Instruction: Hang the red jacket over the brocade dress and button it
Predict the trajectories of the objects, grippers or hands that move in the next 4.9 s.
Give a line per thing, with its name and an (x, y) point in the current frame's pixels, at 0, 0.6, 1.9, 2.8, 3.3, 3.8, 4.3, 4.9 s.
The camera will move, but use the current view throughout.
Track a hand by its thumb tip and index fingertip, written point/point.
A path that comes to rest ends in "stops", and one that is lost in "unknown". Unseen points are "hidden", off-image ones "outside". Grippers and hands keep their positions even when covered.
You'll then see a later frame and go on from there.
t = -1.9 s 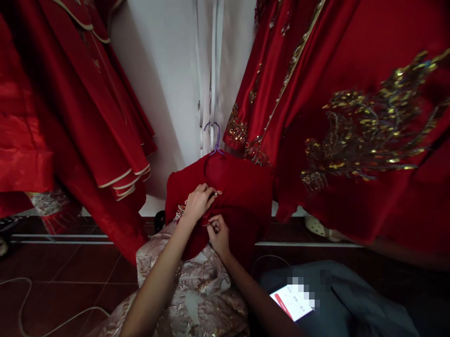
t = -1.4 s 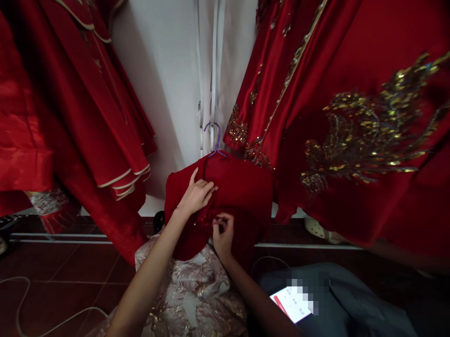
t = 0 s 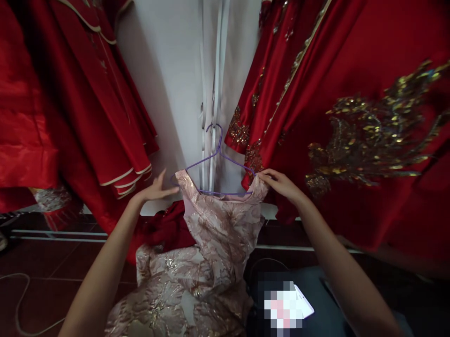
red jacket: (166, 228) (166, 228) (166, 228) (166, 228) (166, 228) (172, 221) (197, 213) (181, 213)
left hand: (175, 192)/(172, 182) (168, 186)/(169, 192) (221, 201)/(221, 207) (173, 189)/(174, 188) (184, 179)/(187, 175) (172, 186)/(170, 191) (199, 164)/(196, 163) (189, 165)/(193, 167)
right hand: (260, 176)/(257, 178) (271, 186)/(272, 190) (277, 174)/(275, 172) (265, 168)/(262, 169) (261, 169)/(259, 172) (261, 168)/(259, 171) (254, 172)/(261, 183) (219, 189)/(213, 192)

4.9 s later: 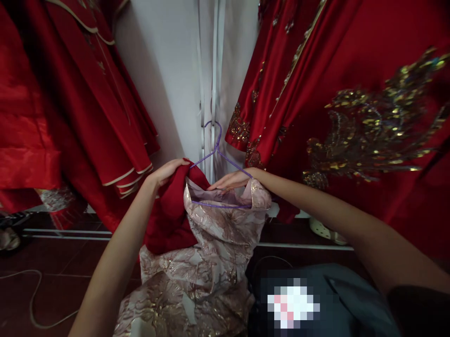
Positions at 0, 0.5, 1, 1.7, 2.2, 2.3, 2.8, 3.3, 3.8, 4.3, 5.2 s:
red jacket: (172, 211) (165, 214) (164, 212) (174, 201) (199, 180) (200, 178) (214, 187) (218, 184) (216, 187) (214, 195) (216, 197)
left hand: (188, 163)/(192, 166) (190, 163)/(194, 168) (190, 166)/(192, 168) (193, 175)/(189, 180) (188, 173)/(186, 177) (188, 174)/(186, 177) (200, 185)/(198, 178) (188, 192)/(187, 187) (194, 193)/(187, 185) (209, 200)/(209, 198) (205, 199)/(204, 196)
right hand: (218, 187)/(213, 190) (218, 188)/(210, 190) (214, 188)/(216, 190) (232, 167)/(230, 163) (293, 166)/(284, 161) (293, 174)/(284, 169) (237, 181)/(235, 173) (224, 199)/(226, 194) (220, 200)/(221, 197) (213, 201)/(215, 197) (212, 195)/(209, 191)

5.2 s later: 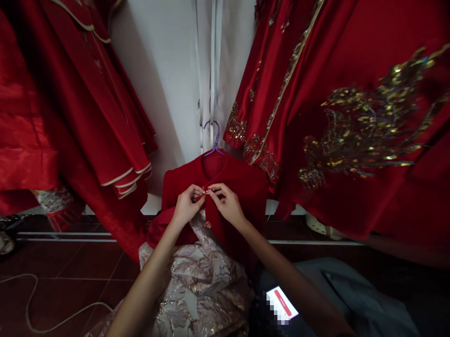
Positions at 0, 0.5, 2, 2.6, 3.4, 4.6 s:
left hand: (205, 198)/(204, 194) (207, 198)/(208, 196) (176, 222)/(173, 226) (214, 236)/(210, 230) (195, 211)/(191, 207) (187, 205)/(186, 200)
right hand: (212, 194)/(209, 189) (211, 196)/(211, 191) (223, 239)/(216, 217) (232, 228)/(229, 215) (236, 214)/(240, 208) (193, 203)/(191, 194)

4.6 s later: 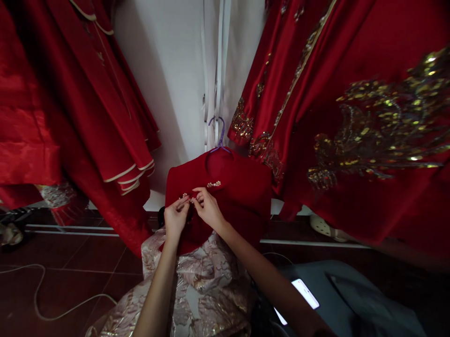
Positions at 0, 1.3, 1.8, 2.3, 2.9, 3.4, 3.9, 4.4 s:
left hand: (189, 203)/(189, 197) (201, 229)/(200, 225) (201, 227)/(199, 223) (201, 230)/(201, 225) (203, 230)/(200, 225) (202, 227)/(200, 226) (203, 229)/(201, 227) (208, 223)/(206, 222)
right hand: (195, 201)/(194, 192) (215, 231)/(219, 229) (205, 222)/(205, 219) (207, 225)/(204, 220) (213, 226)/(210, 222) (212, 226)/(208, 221) (213, 227)/(207, 223) (212, 232)/(211, 227)

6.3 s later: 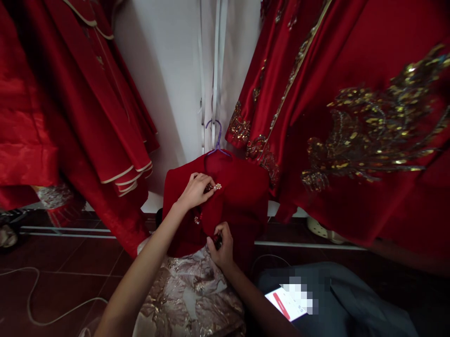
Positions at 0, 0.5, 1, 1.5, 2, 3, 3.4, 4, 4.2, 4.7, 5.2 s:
red jacket: (218, 201) (217, 202) (214, 178) (191, 199) (165, 224) stops
pink brocade dress: (193, 288) (193, 288) (193, 288) (202, 264) (204, 262) (204, 263) (204, 263) (205, 263) (203, 263) stops
left hand: (215, 190)/(216, 188) (202, 180)/(204, 171) (168, 172)/(169, 170) unknown
right hand: (211, 238)/(216, 239) (222, 170)/(218, 166) (241, 177)/(251, 179) (259, 170)/(262, 179) (266, 167)/(265, 167) (289, 172)/(287, 173) (280, 166)/(277, 164) (261, 163)/(260, 162) (261, 163)/(260, 161) (259, 164)/(259, 164) (256, 165)/(257, 165)

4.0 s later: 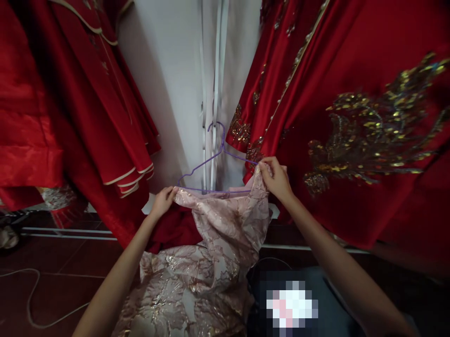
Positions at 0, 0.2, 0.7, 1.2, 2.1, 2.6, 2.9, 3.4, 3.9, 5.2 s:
red jacket: (174, 229) (174, 229) (174, 229) (168, 224) (178, 210) (179, 208) (188, 195) (209, 186) (218, 193) (216, 201)
pink brocade dress: (205, 264) (204, 265) (204, 265) (202, 266) (202, 273) stops
left hand: (179, 190)/(179, 195) (176, 192)/(176, 192) (185, 177)/(190, 181) (169, 192)/(169, 197) (190, 165)/(188, 172) (191, 170)/(191, 175) (193, 173)/(192, 179) (196, 178)/(195, 178) (195, 185)/(193, 181) (209, 205)/(211, 202)
right hand: (262, 165)/(260, 164) (261, 165)/(260, 163) (259, 167)/(259, 166) (257, 167)/(257, 167) (226, 187)/(226, 189) (224, 182)/(220, 179) (246, 165)/(243, 161) (273, 180)/(271, 176) (211, 195)/(213, 193) (218, 201)/(217, 196)

